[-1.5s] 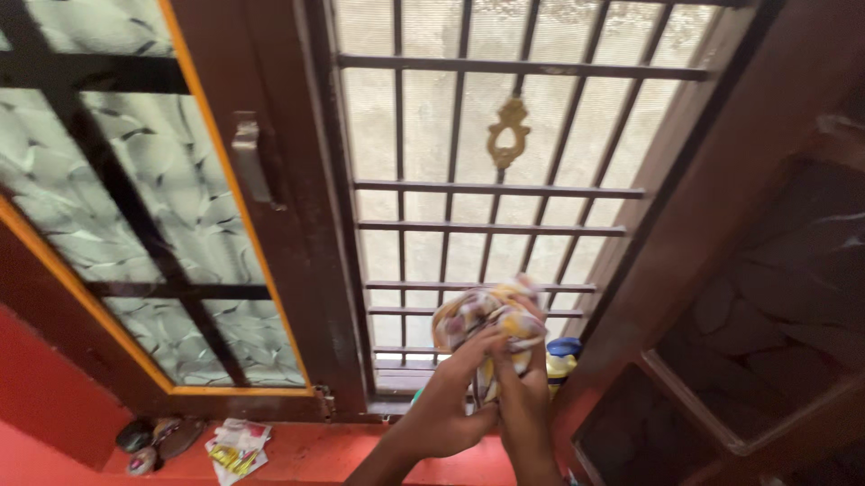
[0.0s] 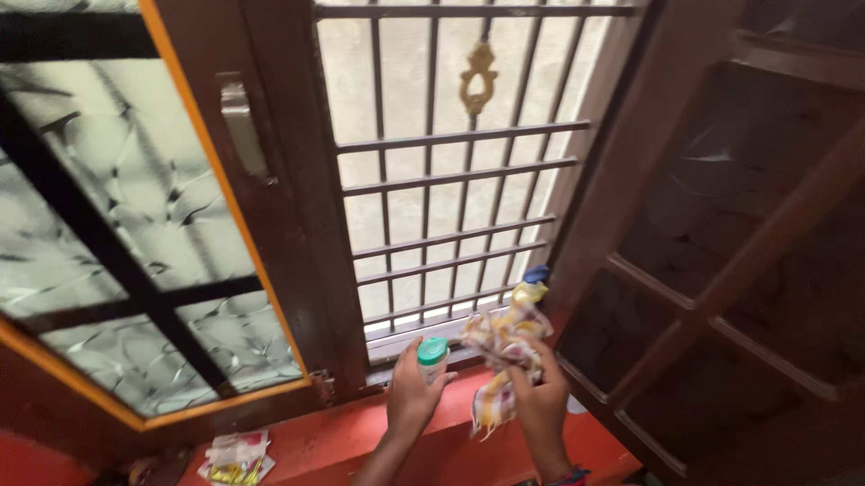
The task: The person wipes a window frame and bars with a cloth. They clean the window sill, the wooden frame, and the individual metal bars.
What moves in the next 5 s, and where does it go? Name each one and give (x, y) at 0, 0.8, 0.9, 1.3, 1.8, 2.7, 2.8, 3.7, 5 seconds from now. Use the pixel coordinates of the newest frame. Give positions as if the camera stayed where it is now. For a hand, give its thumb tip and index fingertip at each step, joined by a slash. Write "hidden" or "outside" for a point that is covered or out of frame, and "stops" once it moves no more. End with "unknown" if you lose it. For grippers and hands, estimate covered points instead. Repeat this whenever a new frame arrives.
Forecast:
striped cloth: (503, 354) (463, 345) (470, 338) (497, 354) (495, 372) (451, 395) (442, 401) outside (238, 473)
white bottle with green cap: (432, 360) (440, 370) (448, 364) (451, 361) (450, 363) (531, 350) (529, 355) (510, 370) (510, 370)
bunch of colourful sachets: (236, 459) (236, 459) (236, 459) (236, 459) (236, 459) (236, 459) (236, 459) (245, 462) (452, 395)
left hand: (453, 372)/(420, 339) (442, 376)/(432, 347) (445, 370)/(441, 342) (459, 374)/(442, 344) (466, 374)/(441, 356) (552, 371)/(513, 350) (549, 383)/(508, 360) outside (226, 468)/(227, 453)
right hand: (510, 364)/(519, 337) (460, 359)/(471, 330) (464, 352)/(476, 325) (489, 376)/(497, 347) (494, 407)/(492, 377) (447, 443)/(444, 417) (444, 438)/(441, 412) outside/(221, 456) (434, 418)/(434, 382)

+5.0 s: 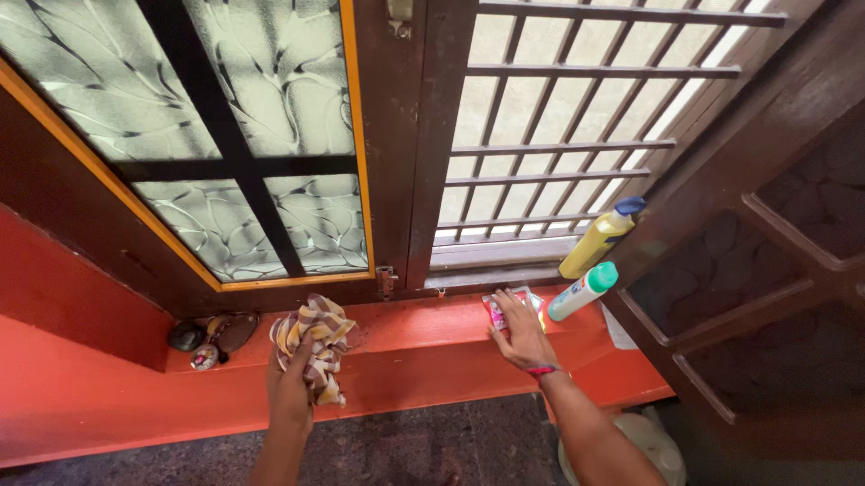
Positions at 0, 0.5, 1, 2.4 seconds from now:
striped cloth: (314, 343) (274, 369) (275, 372) (133, 433)
bunch of colourful sachets: (514, 311) (505, 309) (498, 309) (472, 318)
left hand: (305, 337)/(302, 325) (265, 367)/(259, 352) (266, 370)/(263, 359) (114, 436)/(112, 422)
right hand: (492, 328)/(497, 295) (495, 328)/(512, 294) (495, 315)/(510, 295) (176, 382)/(174, 324)

